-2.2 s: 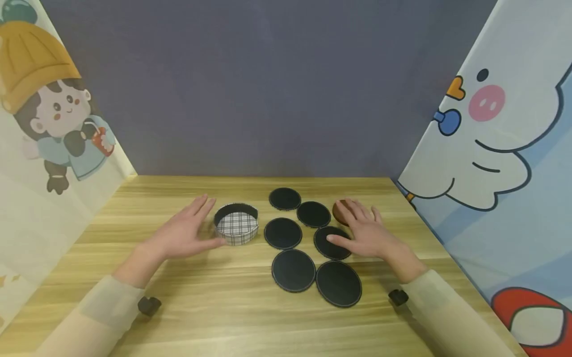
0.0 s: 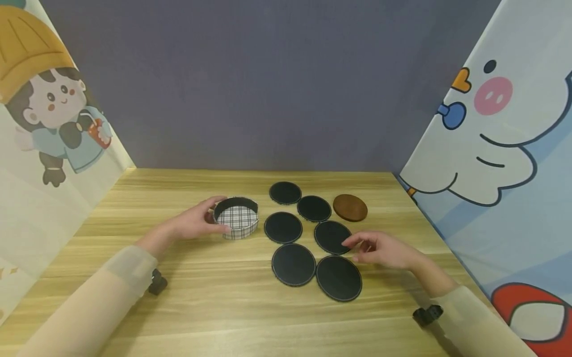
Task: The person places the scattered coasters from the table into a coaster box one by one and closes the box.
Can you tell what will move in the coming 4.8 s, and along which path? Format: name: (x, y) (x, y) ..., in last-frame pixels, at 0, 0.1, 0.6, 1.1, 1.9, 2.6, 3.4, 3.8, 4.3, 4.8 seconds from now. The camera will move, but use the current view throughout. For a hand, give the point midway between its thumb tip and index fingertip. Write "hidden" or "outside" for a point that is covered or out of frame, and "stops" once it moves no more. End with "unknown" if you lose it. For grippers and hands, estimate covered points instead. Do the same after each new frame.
black round coaster: (333, 237) (333, 237) (333, 237) (334, 238) (344, 239) (355, 243) (359, 244) (360, 244) (361, 244) (361, 239)
right hand: (352, 252) (353, 247) (343, 242) (340, 244) (349, 245) (360, 248) (368, 244) (363, 245) (364, 247) (364, 239)

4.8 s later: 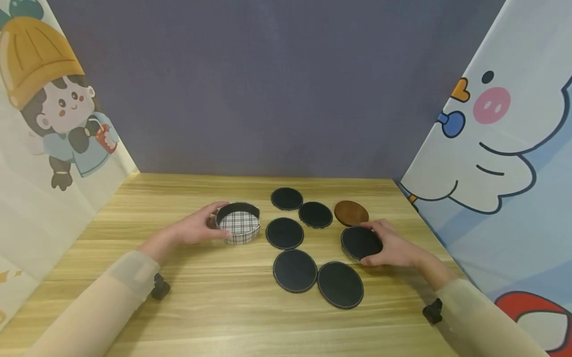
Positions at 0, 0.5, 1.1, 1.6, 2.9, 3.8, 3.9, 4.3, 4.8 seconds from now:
black round coaster: (362, 244) (347, 235) (324, 230) (309, 222) (254, 210) (240, 217) stops
right hand: (365, 245) (350, 235) (325, 230) (310, 221) (256, 209) (243, 215) stops

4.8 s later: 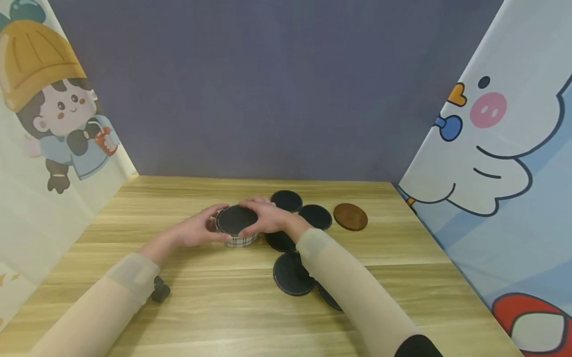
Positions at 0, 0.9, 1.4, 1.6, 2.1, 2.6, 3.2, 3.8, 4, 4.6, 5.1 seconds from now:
black round coaster: (329, 297) (329, 297) (329, 297) (329, 297) (329, 297) (329, 297) (355, 297) (355, 294) (355, 289) (353, 287) (352, 283)
right hand: (240, 219) (241, 218) (260, 222) (272, 229) (307, 255) (334, 279) (342, 287) (344, 287) (345, 283) (344, 280) (342, 276)

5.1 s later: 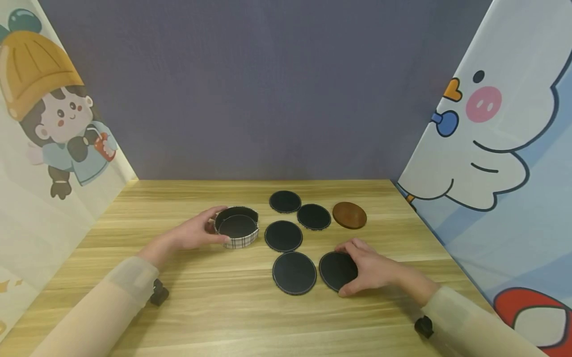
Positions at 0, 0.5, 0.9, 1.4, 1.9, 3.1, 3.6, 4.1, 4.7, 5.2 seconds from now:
black round coaster: (341, 273) (341, 272) (342, 271) (341, 272) (340, 271) (319, 243) (301, 234) (284, 230) (268, 221) (253, 217)
right hand: (341, 274) (342, 271) (345, 274) (343, 274) (342, 275) (320, 243) (302, 233) (285, 227) (268, 219) (255, 215)

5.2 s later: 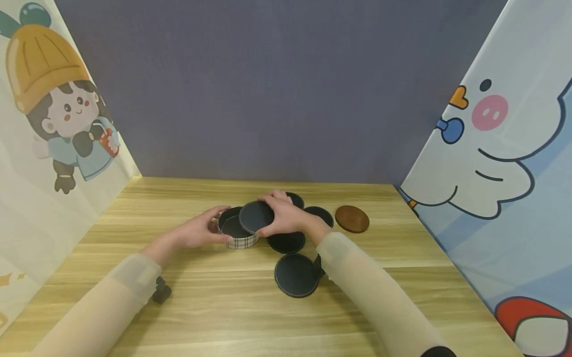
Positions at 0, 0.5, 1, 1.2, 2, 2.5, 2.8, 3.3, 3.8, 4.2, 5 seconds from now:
black round coaster: (256, 217) (244, 218) (240, 221) (238, 222) (237, 221) (240, 226) stops
black round coaster: (297, 276) (297, 276) (297, 276) (297, 276) (297, 276) (297, 276) (297, 276) (297, 276) (297, 276) (297, 275) (309, 278)
right hand: (258, 216) (246, 217) (242, 219) (240, 220) (238, 221) (242, 218) (256, 222) (280, 245) (300, 275) (307, 281) (320, 285)

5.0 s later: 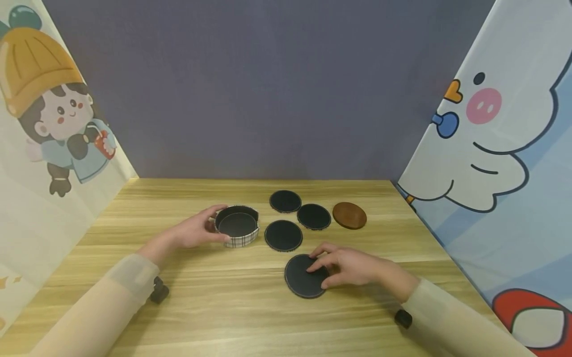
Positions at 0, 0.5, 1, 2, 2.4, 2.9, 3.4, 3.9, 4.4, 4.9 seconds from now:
black round coaster: (307, 276) (310, 278) (309, 277) (309, 278) (310, 278) (311, 277) (306, 266) (301, 258) (294, 250) (285, 240)
right hand: (317, 282) (320, 284) (317, 274) (311, 280) (311, 281) (311, 279) (307, 267) (301, 259) (294, 250) (285, 240)

